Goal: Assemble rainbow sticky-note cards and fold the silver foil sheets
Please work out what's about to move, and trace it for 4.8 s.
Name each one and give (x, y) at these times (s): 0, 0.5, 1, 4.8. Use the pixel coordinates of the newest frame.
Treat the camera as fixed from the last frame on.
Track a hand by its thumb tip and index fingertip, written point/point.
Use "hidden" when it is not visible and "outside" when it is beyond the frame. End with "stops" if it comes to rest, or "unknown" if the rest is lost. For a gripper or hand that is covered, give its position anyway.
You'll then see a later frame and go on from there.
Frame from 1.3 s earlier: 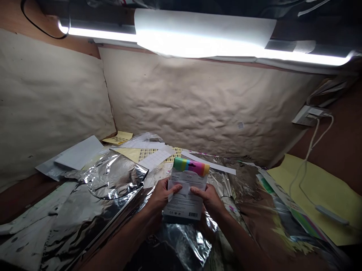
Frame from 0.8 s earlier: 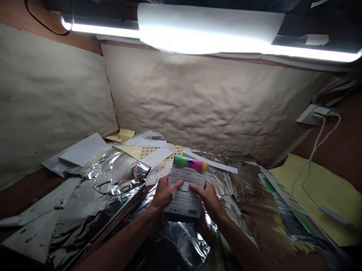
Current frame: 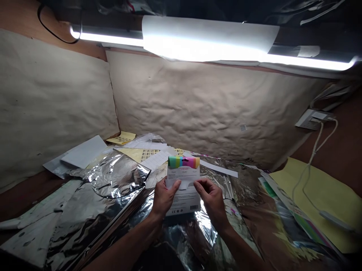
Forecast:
left hand: (181, 180)/(179, 178) (185, 184)/(181, 181) (185, 185)/(182, 181) (117, 156)/(122, 154)
right hand: (194, 183)/(194, 186) (190, 184)/(191, 187) (189, 186)/(200, 167) unknown

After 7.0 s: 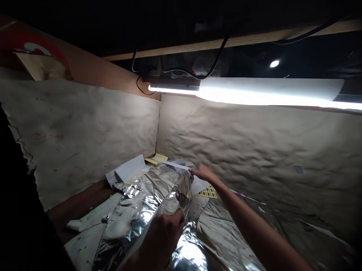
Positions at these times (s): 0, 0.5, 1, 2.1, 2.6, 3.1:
silver foil sheet: (184, 226) (196, 238) (190, 268) (178, 258) (180, 268) (182, 268)
left hand: (181, 220)/(182, 224) outside outside unknown
right hand: (189, 168)/(190, 166) (236, 201)/(237, 207) (272, 228)/(268, 215) (214, 250)/(208, 231) (214, 250)/(208, 231) (212, 237)/(208, 222)

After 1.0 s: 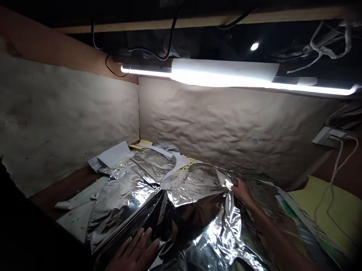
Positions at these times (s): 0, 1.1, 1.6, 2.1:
silver foil sheet: (173, 222) (163, 217) (163, 222) (165, 221)
right hand: (232, 185)/(231, 178) (188, 205)/(185, 194) (188, 205)/(185, 194) (187, 197)/(185, 188)

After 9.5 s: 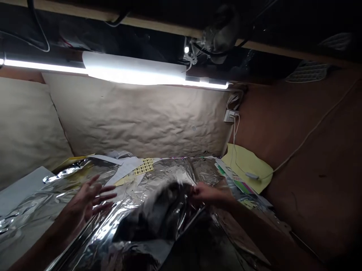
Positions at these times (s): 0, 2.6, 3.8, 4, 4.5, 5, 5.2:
silver foil sheet: (158, 218) (200, 214) (166, 261) outside (157, 259) (156, 249) (156, 249)
right hand: (188, 200)/(194, 204) outside outside outside outside (182, 261)/(178, 224) outside/(172, 263)

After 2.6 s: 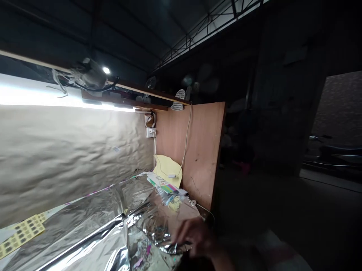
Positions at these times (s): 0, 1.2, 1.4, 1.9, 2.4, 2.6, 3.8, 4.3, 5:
silver foil sheet: (96, 241) outside outside outside outside outside outside outside outside
right hand: (195, 270)/(180, 252) outside outside outside outside outside outside outside/(89, 260) (87, 265)/(91, 254)

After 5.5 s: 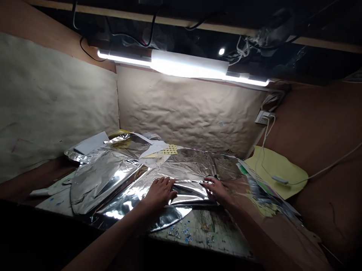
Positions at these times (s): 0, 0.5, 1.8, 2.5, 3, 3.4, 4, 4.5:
silver foil sheet: (186, 193) (182, 191) (190, 224) (190, 227) (189, 204) (187, 195) (186, 196) (186, 230)
left hand: (177, 191)/(176, 180) (177, 192)/(176, 178) (172, 210)/(183, 193) (172, 233)/(184, 225) (175, 216)/(178, 206) (177, 199)/(171, 183) (185, 223)/(186, 196) outside/(187, 231)
right hand: (204, 182)/(203, 179) (186, 201)/(186, 186) (218, 236)/(204, 217) (200, 249)/(187, 233) (199, 215)/(194, 217) (192, 203)/(198, 186) (192, 203)/(196, 185) outside/(195, 233)

